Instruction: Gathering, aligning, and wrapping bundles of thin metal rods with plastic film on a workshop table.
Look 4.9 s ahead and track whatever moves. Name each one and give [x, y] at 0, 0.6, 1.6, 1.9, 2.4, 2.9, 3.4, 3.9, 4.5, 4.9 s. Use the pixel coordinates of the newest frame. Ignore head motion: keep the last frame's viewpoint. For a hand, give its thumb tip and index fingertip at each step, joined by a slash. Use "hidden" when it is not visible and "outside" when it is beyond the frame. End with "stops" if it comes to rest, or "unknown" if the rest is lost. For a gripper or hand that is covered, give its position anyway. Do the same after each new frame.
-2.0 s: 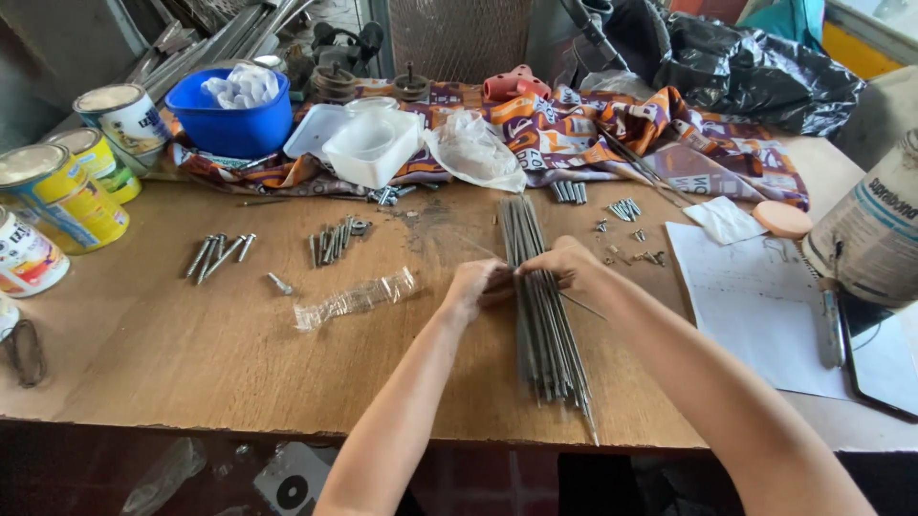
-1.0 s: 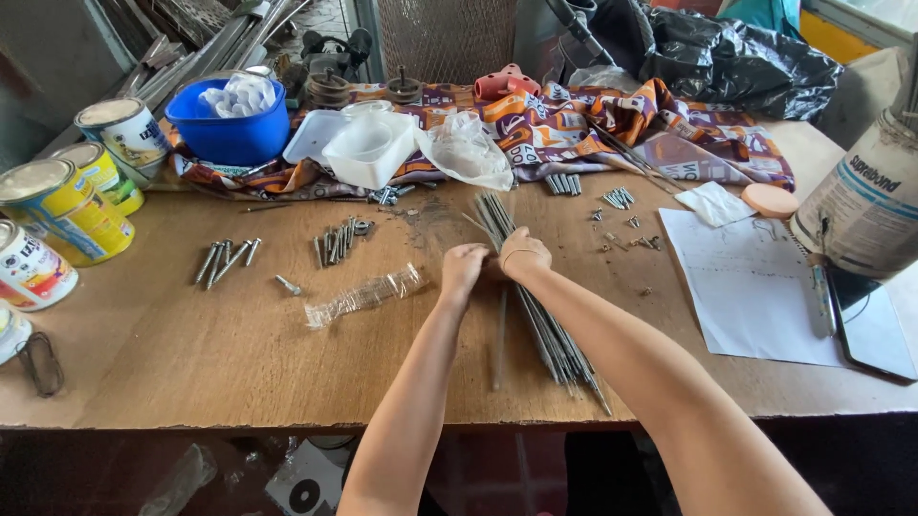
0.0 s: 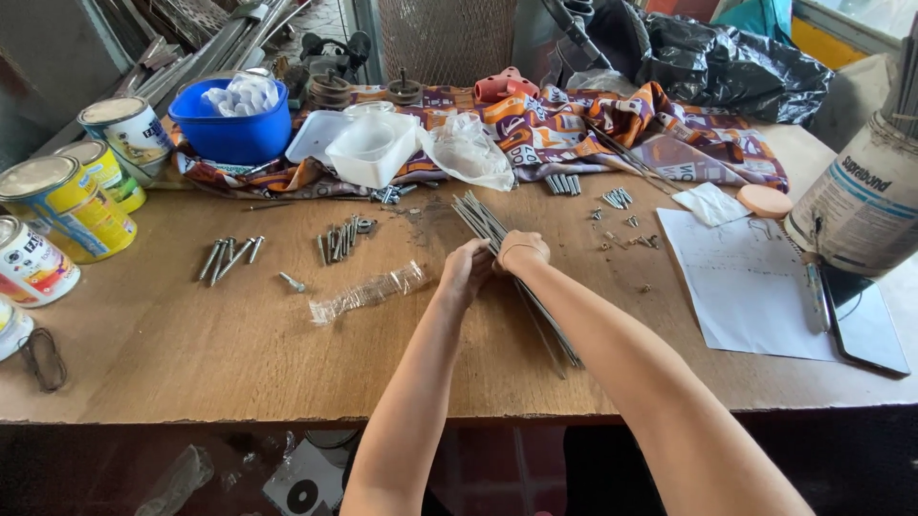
bundle of thin gray metal rods: [515, 272] [512, 263] [575, 132] [562, 152] [545, 185] [551, 192] [555, 193] [532, 232] [511, 267] [510, 269]
tan rubber band: [519, 247] [522, 251] [598, 227] [581, 246] [606, 223] [644, 162] [641, 181] [674, 236] [632, 279] [624, 282]
left hand: [492, 240]/[496, 245] [495, 237]/[498, 240] [565, 282]/[556, 254] [560, 269]/[546, 266] [563, 264]/[542, 279] [564, 270]/[550, 270] [566, 267]/[546, 278] [480, 262]/[479, 259] [474, 283]/[470, 279] [511, 279]/[497, 270]
right hand: [506, 253]/[515, 252] [512, 249]/[514, 250] [530, 137]/[541, 151] [520, 166]/[536, 170] [517, 145]/[554, 103] [544, 42]/[558, 73] [552, 56]/[568, 92] [647, 138]/[624, 162] [594, 220]/[597, 233] [602, 220]/[600, 231]

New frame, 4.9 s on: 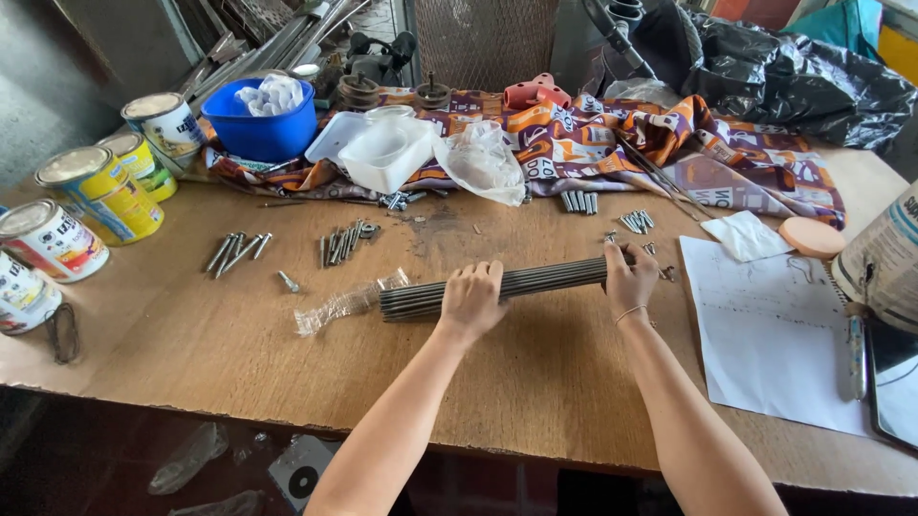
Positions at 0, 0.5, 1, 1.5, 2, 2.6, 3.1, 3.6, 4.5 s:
bundle of thin gray metal rods: [508, 285] [508, 285] [544, 303] [563, 324] [567, 324] [535, 288] [511, 277] [491, 274] [477, 246]
tan rubber band: [631, 311] [625, 313] [596, 306] [564, 298] [564, 295] hidden hidden hidden [558, 201]
strip of clear plastic film: [350, 302] [350, 302] [350, 302] [350, 302] [350, 302] [354, 314] [337, 314] [321, 322] [318, 319]
left hand: [507, 296]/[494, 285] [493, 286]/[488, 290] [531, 309]/[521, 302] [548, 337]/[534, 310] [548, 335]/[539, 304] [524, 300]/[516, 285] [508, 292]/[492, 276] [484, 286]/[473, 281] [467, 264]/[458, 256]
right hand: [613, 242]/[610, 254] [609, 247]/[606, 258] [613, 238]/[592, 249] [565, 233]/[549, 244] [564, 233]/[550, 243] [523, 264]/[519, 261] [556, 286]/[550, 293] [610, 227]/[603, 223] [609, 244]/[621, 269]

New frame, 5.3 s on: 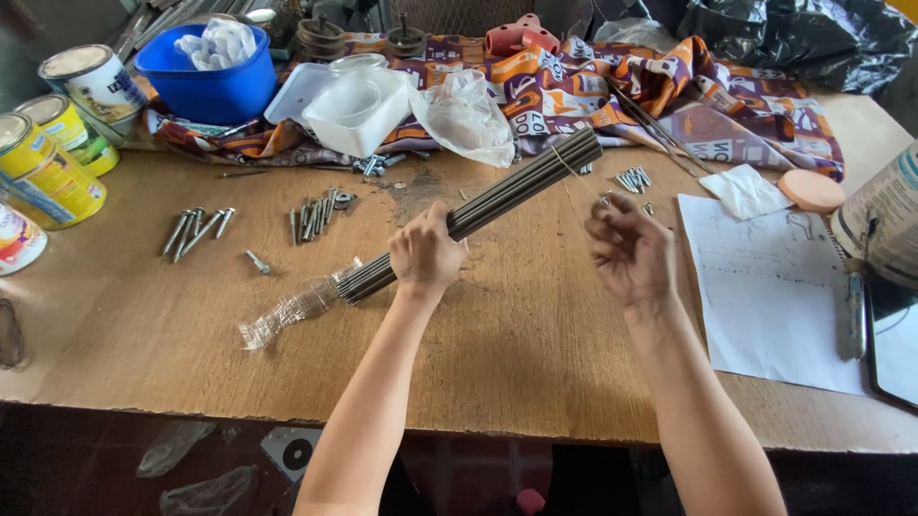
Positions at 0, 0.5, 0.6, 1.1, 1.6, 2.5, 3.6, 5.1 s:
bundle of thin gray metal rods: [468, 218] [469, 226] [476, 233] [485, 260] [486, 257] [459, 242] [466, 234] [477, 252]
tan rubber band: [567, 163] [576, 181] [581, 196] [593, 258] [583, 240] [565, 204] [570, 205] [582, 230]
strip of clear plastic film: [296, 307] [296, 307] [296, 307] [301, 294] stops
left hand: [452, 239]/[445, 229] [457, 244]/[451, 236] [462, 244]/[456, 237] [468, 262]/[463, 259] [468, 257]/[468, 263] [452, 250]/[446, 250] [449, 239]/[444, 233] [461, 255]/[459, 257]
right hand: [617, 220]/[613, 195] [603, 214]/[608, 205] [597, 217]/[608, 219] [594, 232]/[596, 217] [617, 218]/[641, 194] [559, 237]/[560, 247] [573, 225]/[578, 236] [594, 221]/[585, 226]

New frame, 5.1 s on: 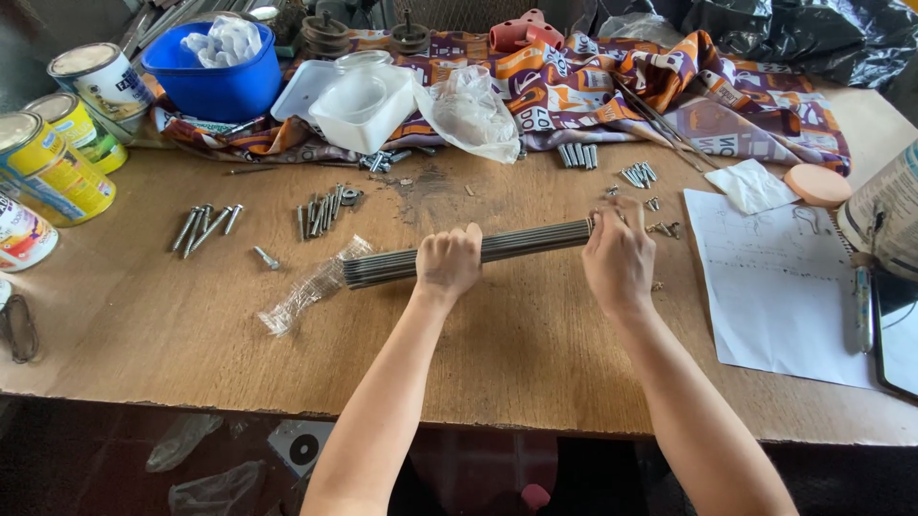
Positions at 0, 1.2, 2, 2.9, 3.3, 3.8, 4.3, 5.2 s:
bundle of thin gray metal rods: [485, 249] [507, 250] [525, 260] [524, 263] [533, 261] [519, 258] [529, 259] [530, 259]
tan rubber band: [590, 226] hidden [633, 232] [635, 230] [634, 226] [632, 220] [628, 228] [623, 234]
left hand: [469, 252]/[467, 254] [505, 262]/[489, 258] [518, 270]/[505, 267] [524, 278]/[506, 266] [529, 280]/[507, 265] [525, 274]/[501, 260] stops
right hand: [602, 218]/[593, 223] [617, 199]/[595, 205] [634, 196]/[614, 209] [645, 195]/[639, 208] [616, 205]/[617, 223] [650, 189]/[638, 198] [588, 215]/[584, 221] [583, 221]/[590, 226]

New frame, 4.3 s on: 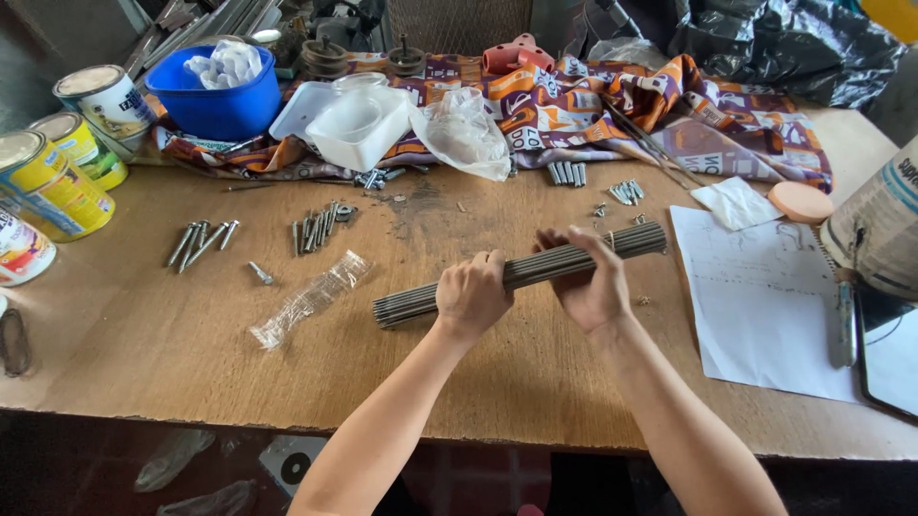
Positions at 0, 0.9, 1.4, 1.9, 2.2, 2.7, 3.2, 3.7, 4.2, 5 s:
tan rubber band: [611, 242] [607, 248] [604, 251] [602, 254] [600, 256] [598, 259] [589, 253] [587, 255] [584, 259] [579, 266]
right hand: [573, 230]/[569, 236] [568, 235]/[576, 240] [616, 215]/[620, 225] [565, 239]/[574, 246] [584, 227]/[581, 233] [589, 228]/[596, 239] [546, 242]/[557, 254] [601, 221]/[601, 229] [562, 242]/[578, 248] [563, 238]/[562, 252]

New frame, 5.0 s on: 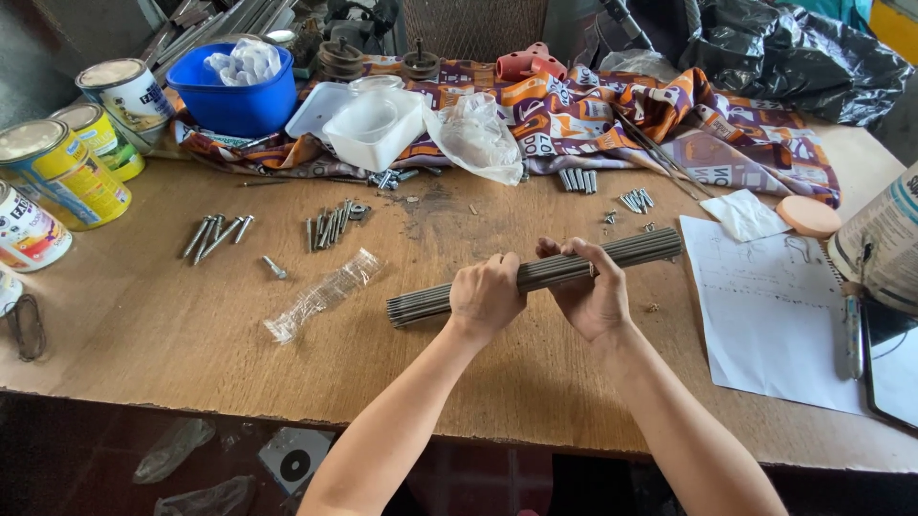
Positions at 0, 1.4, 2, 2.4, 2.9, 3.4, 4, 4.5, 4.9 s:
left hand: [525, 290]/[507, 279] [510, 292]/[499, 278] [510, 294]/[498, 280] [506, 290]/[498, 278] [513, 286]/[498, 277] [511, 291]/[497, 277] [520, 294]/[510, 280] [518, 296]/[505, 278] [508, 284]/[507, 279]
right hand: [576, 240]/[574, 254] [574, 242]/[558, 253] [564, 250]/[570, 251] [544, 252]/[549, 257] [564, 247]/[543, 253] [572, 244]/[549, 248] [559, 256]/[532, 256] [550, 256]/[534, 261] [551, 259]/[537, 263]

